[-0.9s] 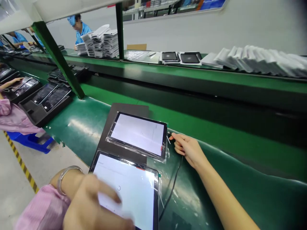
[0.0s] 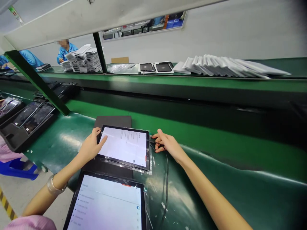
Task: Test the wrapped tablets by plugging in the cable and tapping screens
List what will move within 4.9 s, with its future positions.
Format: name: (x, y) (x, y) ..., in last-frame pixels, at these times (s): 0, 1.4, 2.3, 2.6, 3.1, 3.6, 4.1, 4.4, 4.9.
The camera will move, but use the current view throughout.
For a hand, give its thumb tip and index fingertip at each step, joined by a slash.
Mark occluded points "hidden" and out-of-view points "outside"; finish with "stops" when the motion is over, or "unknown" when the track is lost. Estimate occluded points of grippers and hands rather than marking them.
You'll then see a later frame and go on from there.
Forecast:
black plug-in cable: (167, 172) outside outside outside outside stops
film-wrapped tablet: (108, 206) (105, 225) outside outside outside stops
left hand: (107, 137)/(102, 130) (80, 171)/(83, 159) (73, 188)/(76, 184) (74, 179)/(75, 177) (100, 132)/(92, 123) (101, 129)/(100, 123) (103, 135)/(105, 128) (97, 156)/(104, 153) (86, 206)/(85, 169)
right hand: (156, 131)/(153, 141) (148, 201)/(152, 211) (141, 198)/(152, 211) (141, 191)/(148, 205) (161, 170)/(154, 179) (149, 139)/(156, 134) (161, 149)/(160, 139) (173, 163)/(167, 153) (169, 176)/(164, 168)

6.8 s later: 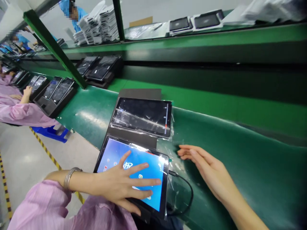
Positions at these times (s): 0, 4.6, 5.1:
left hand: (140, 216)/(153, 193) (177, 139)/(187, 132) (177, 139)/(187, 132)

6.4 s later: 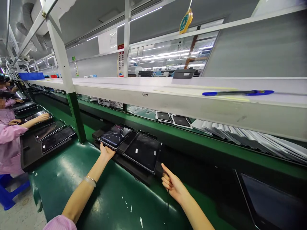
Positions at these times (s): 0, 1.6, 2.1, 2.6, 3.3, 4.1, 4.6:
black plug-in cable: (168, 195) hidden hidden hidden (134, 201) (133, 206) (133, 203)
film-wrapped tablet with timer screen: (116, 135) hidden (88, 188) (88, 190) (91, 187) (92, 185) (93, 185)
film-wrapped tablet with white stickers: (143, 150) hidden outside outside stops
black foam tray: (126, 148) hidden (85, 221) (89, 221) stops

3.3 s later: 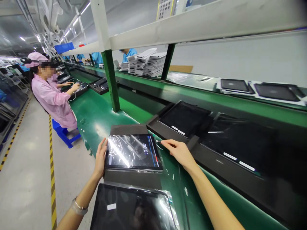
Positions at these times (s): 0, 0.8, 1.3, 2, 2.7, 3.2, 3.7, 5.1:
black plug-in cable: (180, 176) (181, 180) (180, 178) (179, 178) (178, 174) (178, 172) (179, 184) (183, 192)
left hand: (106, 145)/(105, 139) (106, 145)/(104, 138) (106, 146)/(107, 139) (107, 146)/(107, 139) (107, 144)/(106, 138) (108, 142)/(106, 135) (157, 164)/(164, 160) (147, 151)/(152, 148)
right hand: (161, 142)/(160, 144) (159, 140)/(157, 145) (157, 138)/(156, 142) (155, 139)/(156, 145) (160, 138)/(159, 146) (160, 139)/(161, 148) (161, 139)/(160, 147) (163, 140)/(159, 146)

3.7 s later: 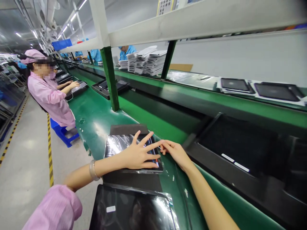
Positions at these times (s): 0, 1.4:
black plug-in cable: (179, 185) (183, 193)
left hand: (157, 166)/(164, 162) (147, 152)/(152, 149)

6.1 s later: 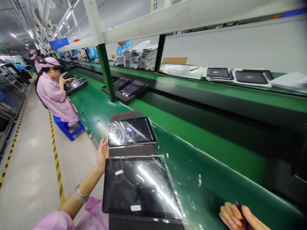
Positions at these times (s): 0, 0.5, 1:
black foam tray: (133, 151) (156, 160) (156, 160)
left hand: (106, 142)/(106, 135) (147, 140)/(149, 126) (173, 141)/(172, 143)

